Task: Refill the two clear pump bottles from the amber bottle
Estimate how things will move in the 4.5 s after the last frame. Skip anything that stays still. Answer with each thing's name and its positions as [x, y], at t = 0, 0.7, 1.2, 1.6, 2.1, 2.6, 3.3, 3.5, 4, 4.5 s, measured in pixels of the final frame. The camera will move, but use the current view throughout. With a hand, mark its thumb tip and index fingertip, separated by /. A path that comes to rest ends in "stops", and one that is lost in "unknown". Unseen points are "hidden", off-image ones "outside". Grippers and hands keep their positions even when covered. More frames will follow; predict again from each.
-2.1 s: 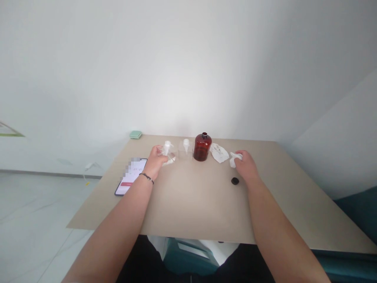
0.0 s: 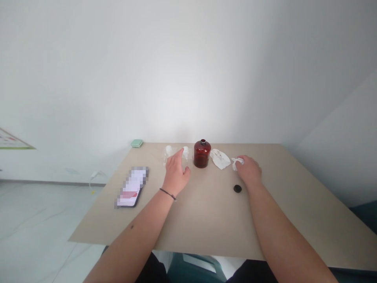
clear square pump bottle: [186, 157] [188, 157] [188, 156] [190, 160] [195, 180] stops
white pump head with tube: [186, 151] [186, 151] [186, 152] [186, 152] [194, 173] [197, 176] stops
left hand: [185, 167]/[185, 149] [186, 160]/[189, 146] [187, 154]/[191, 149] [187, 154]/[190, 147] [193, 174]/[198, 162] [199, 190]/[198, 168] [200, 191]/[198, 165] [200, 191]/[201, 168] stops
right hand: [239, 162]/[238, 159] [238, 162]/[238, 158] [238, 162]/[237, 158] [238, 162]/[237, 158] [230, 161]/[228, 155] [199, 181]/[196, 174] [193, 178]/[194, 173] stops

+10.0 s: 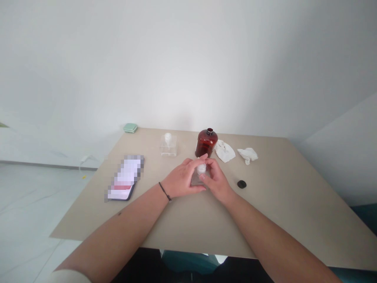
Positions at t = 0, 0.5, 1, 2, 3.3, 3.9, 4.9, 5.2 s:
white pump head with tube: [201, 168] [201, 169] [201, 168] [201, 169] [209, 164] [210, 163] [228, 156] [226, 157]
left hand: [204, 189]/[207, 160] [204, 188]/[207, 160] [204, 189]/[207, 161] [205, 189]/[207, 161] [205, 194]/[200, 152] stops
right hand: [202, 173]/[200, 165] [202, 172]/[199, 166] [202, 172]/[199, 166] [202, 173]/[199, 166] [222, 162]/[217, 155] [222, 162]/[218, 156] [230, 158]/[226, 153] [230, 160]/[225, 155]

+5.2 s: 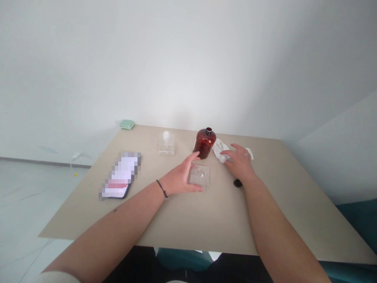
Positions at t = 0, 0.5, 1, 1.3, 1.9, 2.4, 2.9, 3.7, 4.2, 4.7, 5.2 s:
clear square pump bottle: [200, 175] [200, 176] [199, 176] [199, 176] [192, 164] [197, 170] [195, 166] stops
white pump head with tube: [224, 156] [223, 157] [219, 141] stops
amber bottle: [205, 143] [205, 143] [205, 143] [204, 142] [227, 148] [225, 158] [218, 159] stops
left hand: [202, 192]/[198, 151] [203, 192]/[198, 151] [203, 193]/[199, 151] [197, 193]/[199, 156] [192, 177]/[188, 156] [197, 183]/[192, 157] [194, 178]/[188, 155] [193, 178]/[191, 155] stops
right hand: [227, 160]/[221, 154] [230, 161]/[220, 155] [223, 152]/[226, 141] [200, 148]/[216, 131] [222, 156]/[237, 135] [223, 167]/[225, 146] [221, 166]/[216, 149] [220, 167]/[212, 153] [222, 167]/[211, 152] stops

